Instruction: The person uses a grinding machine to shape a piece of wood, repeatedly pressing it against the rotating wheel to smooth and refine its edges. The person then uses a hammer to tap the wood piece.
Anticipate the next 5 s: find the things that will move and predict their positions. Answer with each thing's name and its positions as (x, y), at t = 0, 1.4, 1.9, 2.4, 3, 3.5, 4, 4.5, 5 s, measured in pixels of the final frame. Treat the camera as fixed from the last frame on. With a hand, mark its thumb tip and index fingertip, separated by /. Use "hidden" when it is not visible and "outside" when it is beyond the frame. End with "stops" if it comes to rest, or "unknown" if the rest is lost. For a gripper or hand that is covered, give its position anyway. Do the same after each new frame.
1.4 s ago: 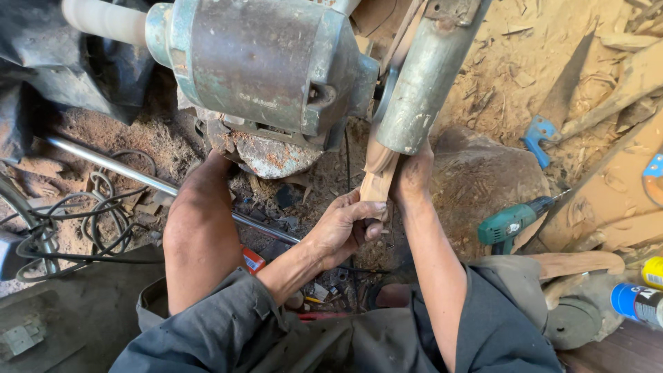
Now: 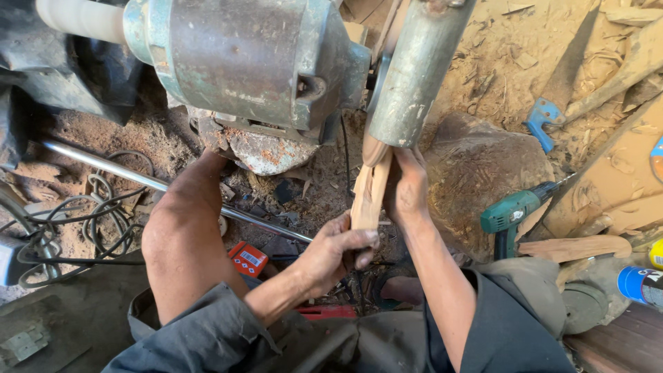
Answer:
carved wooden piece: (373, 181) (382, 178) (417, 151) (425, 156) (434, 151) (412, 176) (410, 207) (377, 173) (365, 178)
left hand: (375, 233)/(375, 222) (377, 248)/(370, 224) (390, 260)/(364, 224) (390, 250)/(376, 223) (371, 219)/(376, 218) (362, 201)/(377, 233) (372, 255)/(378, 202) (372, 238)/(355, 196) (357, 232)/(348, 190)
right hand: (400, 146)/(385, 138) (416, 157)/(396, 143) (439, 163)/(419, 143) (444, 160)/(425, 139) (428, 165)/(425, 149) (395, 216)/(401, 179) (439, 202)/(419, 174) (393, 164)/(391, 134) (378, 160)/(381, 133)

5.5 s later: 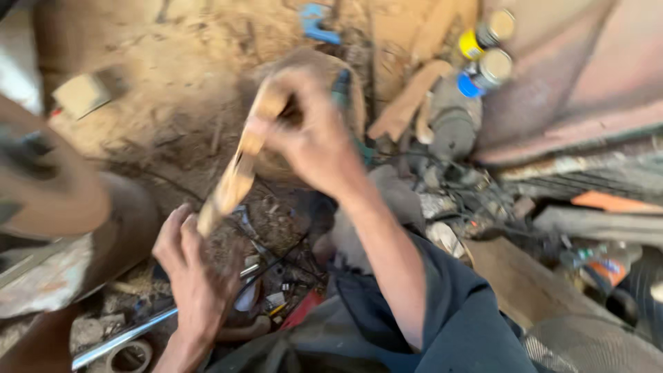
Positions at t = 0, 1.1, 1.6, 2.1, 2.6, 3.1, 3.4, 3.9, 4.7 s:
carved wooden piece: (247, 150) (204, 171) (307, 139) (424, 133) (356, 174) (347, 175) (302, 202) (402, 165) (408, 78)
hatchet (hammer) with wooden handle: (240, 333) (240, 333) (240, 333) (240, 333) (240, 333) (240, 333) hidden hidden (517, 145)
left hand: (238, 244)/(200, 215) (234, 135)/(208, 110) (335, 122)/(317, 115) (405, 175)/(398, 141) (361, 197)/(349, 167) (338, 195)/(332, 171) (330, 202)/(317, 181) (394, 183)/(382, 157) (427, 20)/(413, 17)
right hand: (251, 123)/(268, 87) (335, 211)/(330, 205) (366, 255)/(366, 250) (386, 264)/(383, 258) (362, 217)/(361, 207) (398, 243)/(387, 225) (324, 233)/(327, 227) (322, 271)/(325, 262) (477, 178)/(480, 178)

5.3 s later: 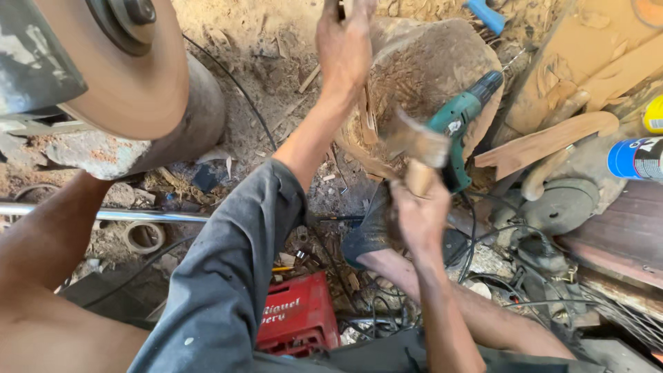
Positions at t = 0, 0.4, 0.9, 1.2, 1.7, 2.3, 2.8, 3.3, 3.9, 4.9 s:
carved wooden piece: (360, 73) (341, 57) (331, 43) (339, 52) (334, 52) (344, 57) (326, 226) (333, 228) (348, 61) (346, 65)
hatchet (hammer) with wooden handle: (420, 153) (408, 151) (399, 145) (444, 182) (403, 157) (463, 190) (416, 183) (400, 181) (404, 155) (408, 137)
left hand: outside (345, 5)/(347, 6) (340, 16)/(325, 0) (364, 46)/(355, 45) (363, 52)/(353, 52) (365, 52)/(330, 22) (349, 173)/(354, 158) (366, 190)/(371, 149) (368, 60)/(350, 34) (366, 59)/(351, 44)
right hand: (397, 185)/(403, 179) (384, 173)/(388, 173) (380, 169)/(389, 168) (403, 175)/(402, 180) (389, 177)/(387, 180) (403, 178)/(408, 183) (392, 214)/(396, 203) (385, 209)/(387, 195) (385, 171)/(388, 175) (388, 168)/(392, 163)

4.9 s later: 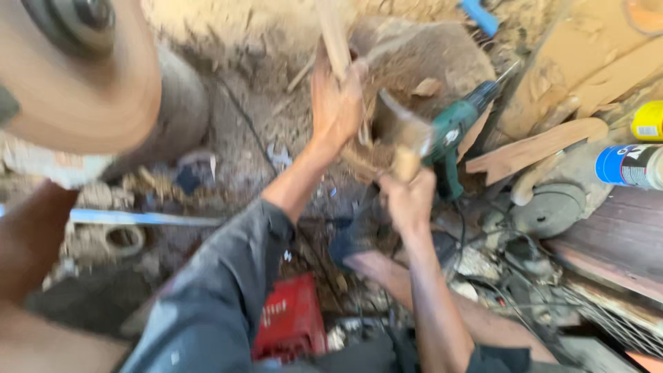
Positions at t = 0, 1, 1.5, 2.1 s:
carved wooden piece: (338, 54) (317, 41) (313, 50) (331, 58)
hatchet (hammer) with wooden handle: (404, 137) (427, 111) (444, 129) (451, 170)
left hand: (360, 48)/(344, 30) (355, 101)/(352, 72) (364, 105)/(361, 77) (350, 74)/(342, 57)
right hand: (381, 164)/(385, 159) (400, 156)/(405, 161) (403, 169)/(405, 186) (397, 180)/(401, 183)

